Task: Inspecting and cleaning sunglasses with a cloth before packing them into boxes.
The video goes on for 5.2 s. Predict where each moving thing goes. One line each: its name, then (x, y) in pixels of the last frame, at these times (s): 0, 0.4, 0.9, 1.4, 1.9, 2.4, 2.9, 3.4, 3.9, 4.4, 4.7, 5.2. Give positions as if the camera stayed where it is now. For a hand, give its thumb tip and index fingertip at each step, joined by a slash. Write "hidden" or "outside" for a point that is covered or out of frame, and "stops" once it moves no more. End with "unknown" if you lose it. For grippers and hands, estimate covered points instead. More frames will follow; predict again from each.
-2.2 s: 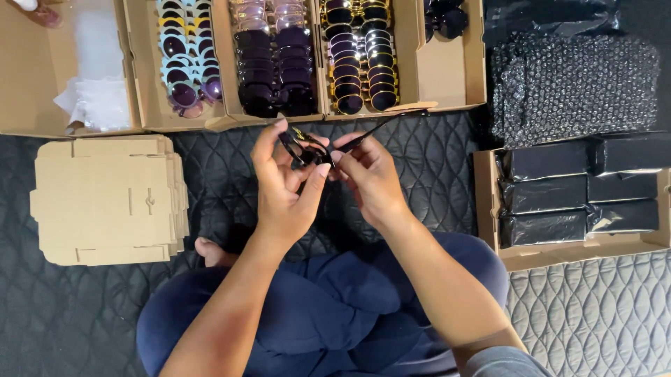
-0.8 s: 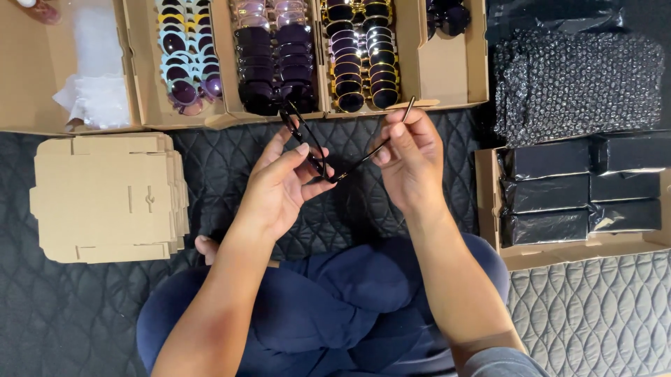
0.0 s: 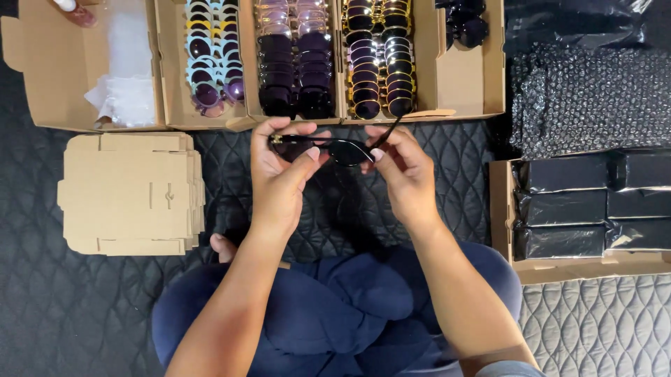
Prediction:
black sunglasses with gold hinges: (325, 148) (338, 145) (341, 141) (341, 150) (350, 158) (346, 164) (371, 164) (354, 174) (362, 164) (365, 163) (360, 169) (351, 178)
left hand: (317, 150)/(285, 123) (317, 144)/(321, 134) (284, 129)/(293, 120) (300, 139)/(291, 119) (310, 146)/(309, 131) (294, 141)/(296, 128) (265, 128)/(272, 122) (260, 128)/(281, 123) (329, 161)/(328, 139) (343, 174)/(345, 163) (327, 166)/(331, 143) (267, 125)/(280, 121)
right hand: (371, 150)/(371, 130) (392, 143)/(385, 128) (388, 147)/(387, 132) (373, 175)/(379, 150) (348, 182)/(368, 139) (347, 187)/(362, 148) (387, 148)/(382, 120) (365, 150)/(344, 149) (378, 139)/(354, 140) (384, 138)/(356, 138) (376, 144)/(350, 143) (362, 151)/(340, 152)

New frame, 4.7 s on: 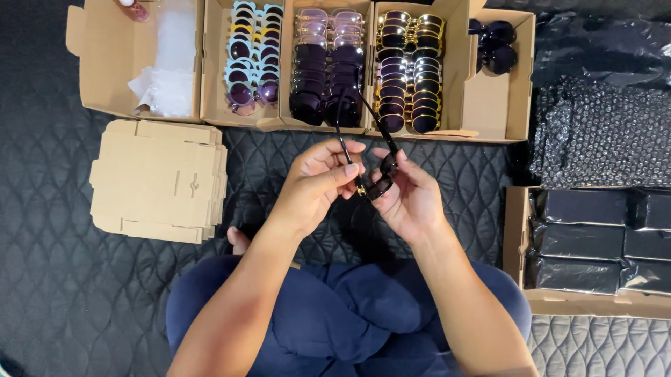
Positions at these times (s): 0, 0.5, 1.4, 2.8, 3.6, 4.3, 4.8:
black sunglasses with gold hinges: (385, 176) (375, 184) (394, 153) (328, 154) (318, 153) (326, 154) (339, 145)
left hand: (356, 169)/(361, 147) (304, 125)/(316, 122) (365, 161)/(359, 132) (295, 122)/(308, 95) (281, 122)/(296, 93) (287, 117)/(301, 100) (299, 121)/(304, 100)
right hand: (401, 154)/(375, 151) (387, 160)/(365, 159) (424, 152)/(420, 139) (362, 195)/(359, 187) (354, 189)/(351, 183) (365, 188)/(361, 182) (377, 178)/(372, 165)

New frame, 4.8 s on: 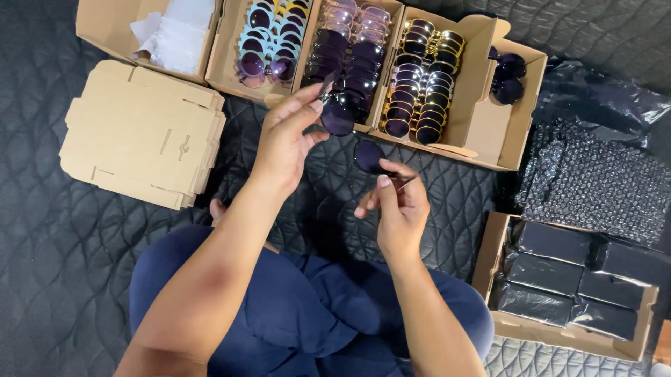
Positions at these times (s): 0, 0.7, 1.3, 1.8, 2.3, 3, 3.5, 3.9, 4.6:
black sunglasses with gold hinges: (353, 137) (354, 135) (373, 134) (394, 134) (400, 138) (405, 184) (407, 191) (408, 195) (416, 208)
left hand: (319, 104)/(327, 85) (314, 93)/(329, 84) (330, 107)/(336, 85) (342, 137)/(352, 100) (338, 147)/(361, 136) (389, 214)/(403, 197) (397, 225)/(408, 207) (399, 226)/(411, 216) (408, 250)/(421, 233)
right hand: (385, 177)/(381, 164) (383, 200)/(377, 175) (382, 197)/(394, 183) (418, 172)/(427, 157) (450, 163)/(447, 154) (451, 152)/(441, 140) (437, 149)/(428, 140) (441, 150)/(431, 139) (453, 160)/(442, 147)

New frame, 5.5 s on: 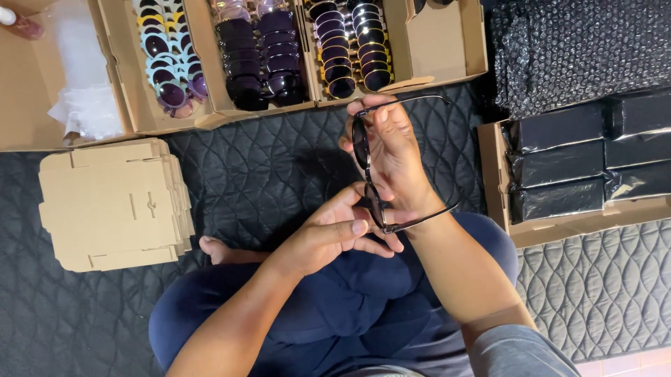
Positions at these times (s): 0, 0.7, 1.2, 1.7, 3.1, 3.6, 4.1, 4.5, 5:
black sunglasses with gold hinges: (368, 175) (366, 175) (363, 171) (364, 172) (293, 135) (291, 141) (285, 136) (297, 148) (301, 156)
left hand: (364, 227)/(388, 195) (381, 241)/(386, 196) (375, 239)/(385, 191) (370, 225)/(384, 189) (276, 137)/(256, 114) (219, 121)/(246, 124) (296, 136)/(256, 104) (292, 144)/(284, 120) (299, 152)/(298, 127)
right hand: (383, 109)/(367, 101) (388, 110)/(375, 96) (383, 105)/(369, 95) (381, 107)/(368, 94) (340, 121)/(337, 119) (336, 122)/(334, 122) (324, 146)/(328, 126) (334, 145)/(339, 126) (397, 90)/(384, 113)

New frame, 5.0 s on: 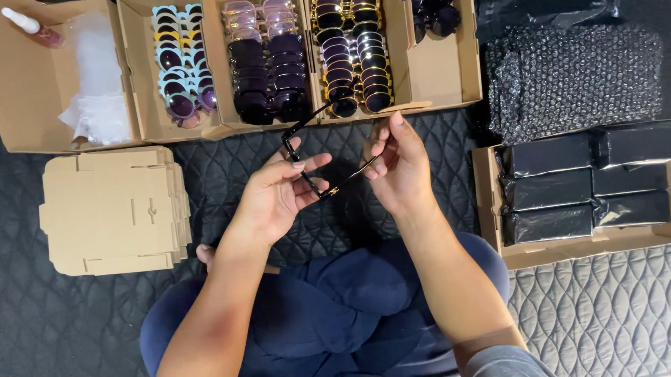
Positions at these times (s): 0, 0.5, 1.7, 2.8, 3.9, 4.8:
black sunglasses with gold hinges: (303, 171) (291, 157) (313, 131) (298, 117) (286, 181) (252, 263)
left hand: (301, 166)/(301, 143) (297, 157)/(273, 128) (277, 145)/(270, 130) (247, 136)/(239, 107) (224, 166)/(237, 160) (262, 226)/(252, 193)
right hand: (397, 114)/(384, 134) (349, 139)/(346, 133) (359, 132)/(362, 111) (357, 146)/(351, 131) (333, 191)/(335, 190) (292, 243)/(269, 250)

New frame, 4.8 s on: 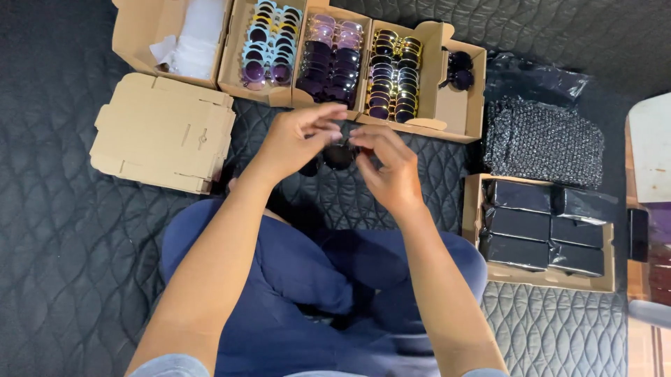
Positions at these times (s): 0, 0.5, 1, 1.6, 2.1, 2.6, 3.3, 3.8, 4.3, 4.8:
black sunglasses with gold hinges: (323, 158) (368, 116) (357, 123) (352, 118) (362, 116) (334, 117) (364, 151) (368, 137) (376, 131) (380, 135)
left hand: (337, 136)/(343, 106) (306, 101)/(341, 119) (307, 101)/(325, 107) (304, 89)/(319, 78) (306, 96)/(316, 88) (332, 112)/(334, 113) (298, 99)/(307, 96) (149, 63)/(146, 55) (151, 60)/(148, 59) (138, 52)/(131, 48)
right hand: (360, 149)/(350, 141) (395, 131)/(399, 123) (400, 128)/(396, 118) (396, 117)/(401, 111) (398, 125)/(399, 114) (385, 135)/(381, 118) (369, 136)/(363, 130) (380, 129)/(375, 124) (387, 124)/(380, 117) (384, 130)/(381, 116)

